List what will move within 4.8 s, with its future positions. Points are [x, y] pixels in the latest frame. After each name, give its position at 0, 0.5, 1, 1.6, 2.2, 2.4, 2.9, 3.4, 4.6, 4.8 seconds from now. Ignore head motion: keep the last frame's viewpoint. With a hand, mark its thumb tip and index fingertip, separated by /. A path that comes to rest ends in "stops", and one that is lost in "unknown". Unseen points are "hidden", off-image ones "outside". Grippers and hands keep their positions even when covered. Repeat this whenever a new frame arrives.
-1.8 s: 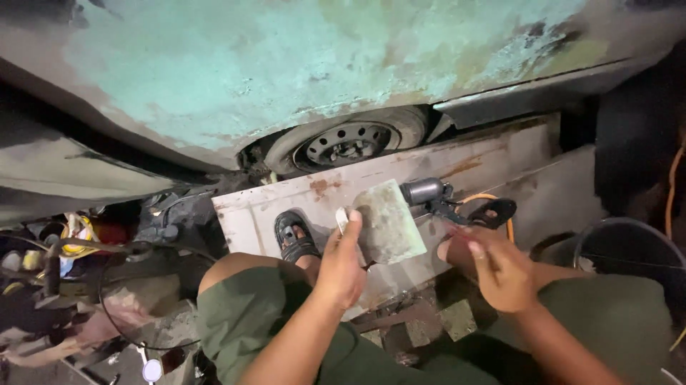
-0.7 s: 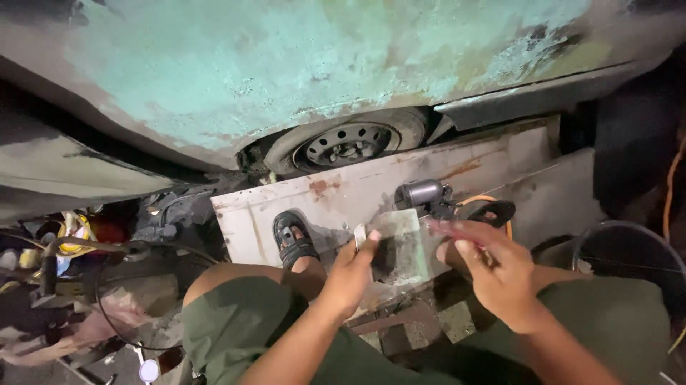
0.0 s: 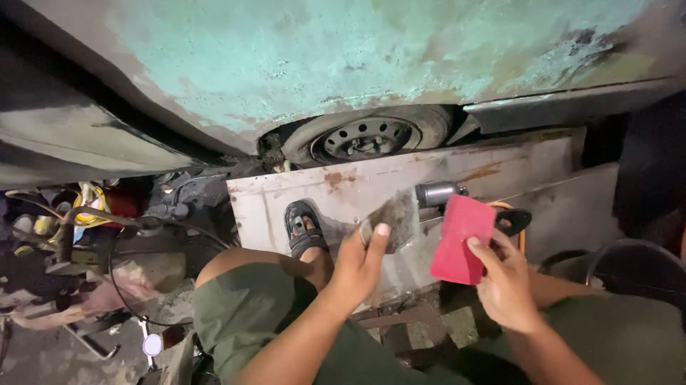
metal putty scraper: [392, 221] [414, 242] [408, 245] [387, 221] [433, 238] [422, 234] [404, 244] [412, 224] [386, 223] [392, 219]
red plastic spreader: [463, 240] [464, 226] [444, 248] [475, 241] [465, 230] [472, 233] [456, 259] [461, 240] [453, 248] [470, 241]
left hand: [382, 229]/[379, 248] [411, 248]/[406, 252] [391, 224]/[382, 228] [370, 229]/[383, 207] [409, 269]/[434, 233] [405, 260]/[420, 234] [384, 225]/[391, 228] [404, 240]/[417, 212] [362, 215]/[372, 209] [373, 222]/[363, 222]
right hand: [477, 243]/[473, 228] [476, 229]/[476, 216] [461, 259]/[457, 246] [483, 248]/[479, 235] [478, 235]/[476, 222] [487, 239]/[482, 212] [469, 274]/[457, 264] [474, 246]/[472, 230] [470, 260]/[460, 244] [476, 249]/[470, 244]

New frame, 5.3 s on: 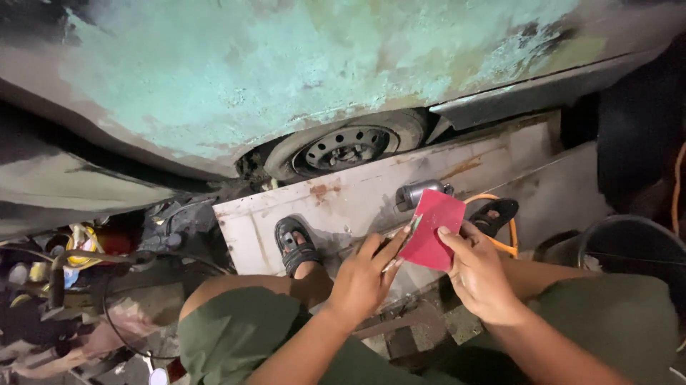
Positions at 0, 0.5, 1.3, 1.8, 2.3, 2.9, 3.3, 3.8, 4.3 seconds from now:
metal putty scraper: [405, 241] [396, 253] [378, 230] [392, 238] [352, 230] [401, 234] [382, 244] [306, 190] [288, 175]
red plastic spreader: [432, 230] [460, 222] [443, 238] [448, 217] [429, 245] [429, 224] [447, 222] [455, 201] [452, 91]
left hand: [395, 261]/[405, 231] [391, 253]/[380, 275] [369, 247]/[366, 254] [379, 259]/[379, 253] [328, 225]/[326, 231] [383, 259]/[398, 231] [373, 237]/[356, 260] [310, 217]/[288, 198] [263, 182]/[278, 186]
right hand: [444, 230]/[437, 222] [468, 234]/[463, 222] [454, 242]/[450, 232] [462, 225]/[456, 209] [451, 255]/[438, 244] [443, 226]/[434, 216] [451, 238]/[442, 222] [460, 207]/[461, 208] [459, 83]/[461, 79]

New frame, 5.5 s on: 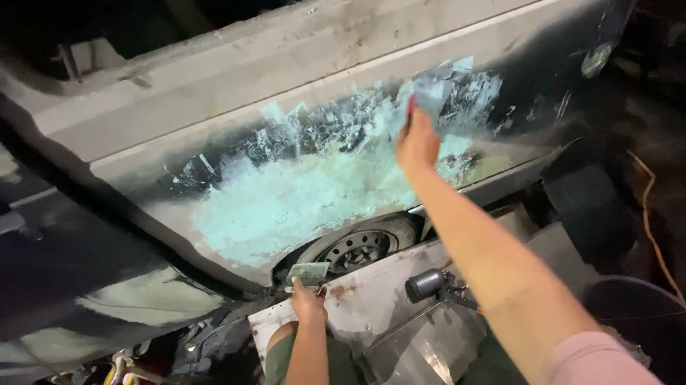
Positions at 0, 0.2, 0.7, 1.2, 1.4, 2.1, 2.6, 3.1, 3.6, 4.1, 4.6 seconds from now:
metal putty scraper: [308, 276] [317, 277] [322, 270] [313, 271] [317, 268] [334, 261] [338, 246] [352, 150] [320, 235] [323, 271] [329, 268]
red plastic spreader: [412, 109] [362, 135] [419, 105] [483, 94] [427, 104] [357, 129] [516, 157] [482, 268] [433, 257] [351, 168] [353, 108]
left hand: [292, 280]/[312, 287] [301, 276]/[314, 283] [305, 274]/[324, 287] [296, 274]/[316, 288] [298, 272]/[318, 285] [316, 266]/[336, 271] [329, 241]/[329, 251] [338, 152]/[340, 153] [321, 236]/[317, 250] [318, 272]/[321, 279] [324, 269]/[330, 271]
right hand: [406, 128]/[408, 123] [364, 154]/[365, 149] [425, 106]/[435, 112] [482, 101]/[487, 83] [426, 121]/[430, 101] [362, 135]/[357, 133] [514, 152]/[525, 162] [483, 264]/[483, 266] [437, 251]/[438, 259] [358, 164]/[357, 168] [355, 114]/[349, 98]

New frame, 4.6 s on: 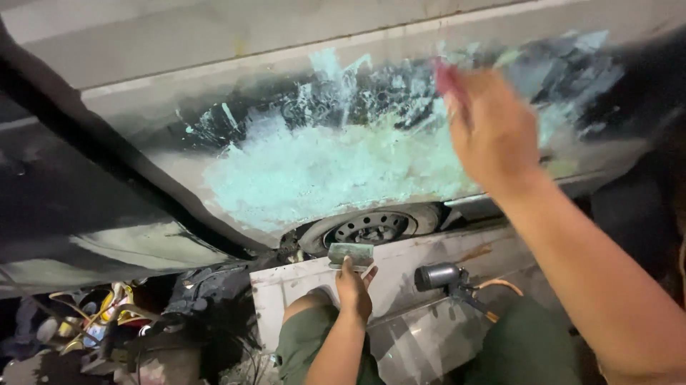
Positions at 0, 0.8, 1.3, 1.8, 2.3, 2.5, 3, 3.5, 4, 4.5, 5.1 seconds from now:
metal putty scraper: [350, 256] [347, 251] [353, 249] [351, 248] [355, 251] [357, 251] [357, 248] [398, 249] [408, 259] stops
red plastic spreader: [450, 86] [403, 182] [394, 178] [418, 109] [464, 110] [417, 132] [408, 199] [458, 253] [454, 258] [451, 259] [443, 261]
left hand: [346, 257]/[351, 257] [341, 253]/[347, 256] [347, 251]/[346, 258] [347, 250]/[348, 257] [349, 252]/[353, 256] [351, 255]/[351, 258] [354, 250]/[354, 256] [391, 259]/[390, 249] [401, 270]/[406, 266] [399, 282]/[402, 276] [406, 282]/[410, 280]
right hand: [453, 95]/[447, 69] [408, 186]/[389, 179] [408, 175]/[399, 181] [431, 107]/[433, 108] [466, 111]/[456, 98] [421, 128]/[412, 134] [416, 205]/[412, 197] [454, 247]/[460, 240] [450, 248]/[453, 241] [443, 249]/[448, 241] [436, 252]/[441, 242]

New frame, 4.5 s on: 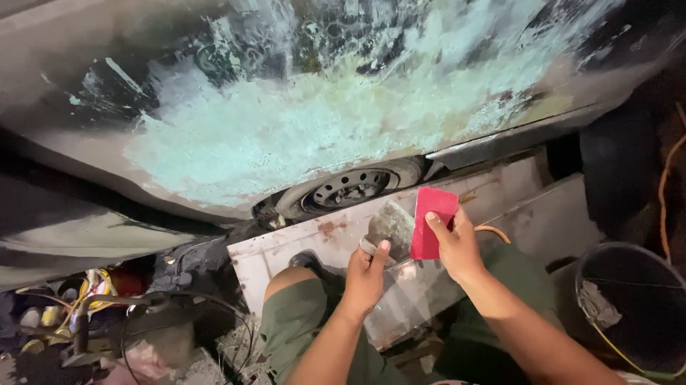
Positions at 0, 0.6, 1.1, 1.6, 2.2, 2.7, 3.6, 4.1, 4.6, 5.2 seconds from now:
metal putty scraper: [390, 230] [391, 231] [391, 236] [395, 241] [396, 249] [389, 228] [381, 224] [380, 218] [385, 227] [370, 218]
red plastic spreader: [434, 224] [425, 226] [424, 228] [425, 231] [424, 232] [427, 224] [414, 236] [403, 254] [426, 243] [417, 243]
left hand: [380, 250]/[384, 242] [386, 252]/[392, 248] [396, 247]/[401, 259] [396, 255]/[397, 269] [395, 261]/[399, 264] [384, 243]/[386, 239] [374, 245]/[382, 238] [373, 235]/[379, 227] [377, 232]/[368, 227] [361, 232]/[353, 233]
right hand: [425, 214]/[430, 203] [417, 219]/[423, 205] [416, 222]/[422, 205] [416, 225]/[421, 208] [419, 231]/[424, 218] [418, 221]/[423, 208] [408, 231]/[422, 225] [392, 248]/[412, 240] [419, 237]/[439, 236] [408, 239]/[425, 233]

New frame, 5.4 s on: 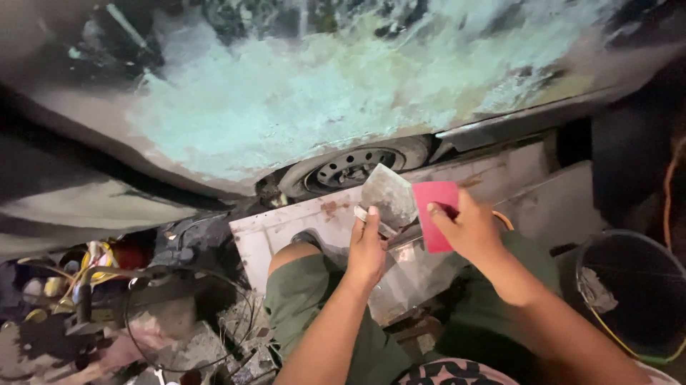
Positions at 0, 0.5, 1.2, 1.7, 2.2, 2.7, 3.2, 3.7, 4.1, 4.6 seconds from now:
metal putty scraper: [386, 198] [383, 199] [386, 207] [389, 214] [401, 210] [419, 224] [424, 219] [395, 213] [400, 219] [399, 231]
red plastic spreader: [436, 215] [423, 223] [444, 216] [441, 220] [469, 224] [465, 203] [455, 236] [447, 231] [437, 231] [433, 234]
left hand: [376, 210]/[363, 213] [373, 215]/[364, 211] [369, 212]/[355, 215] [374, 211]/[373, 204] [383, 225]/[390, 218] [417, 236]/[416, 242] [398, 231]/[424, 215] [379, 214]/[381, 220] [383, 216]/[384, 213] [379, 221]/[398, 214]
right hand: [433, 209]/[450, 205] [415, 217]/[432, 216] [445, 219]/[444, 213] [451, 226]/[432, 221] [462, 214]/[469, 204] [458, 199]/[470, 187] [438, 234]/[447, 209] [442, 217]/[450, 210] [428, 219]/[439, 215] [422, 232]/[435, 228]

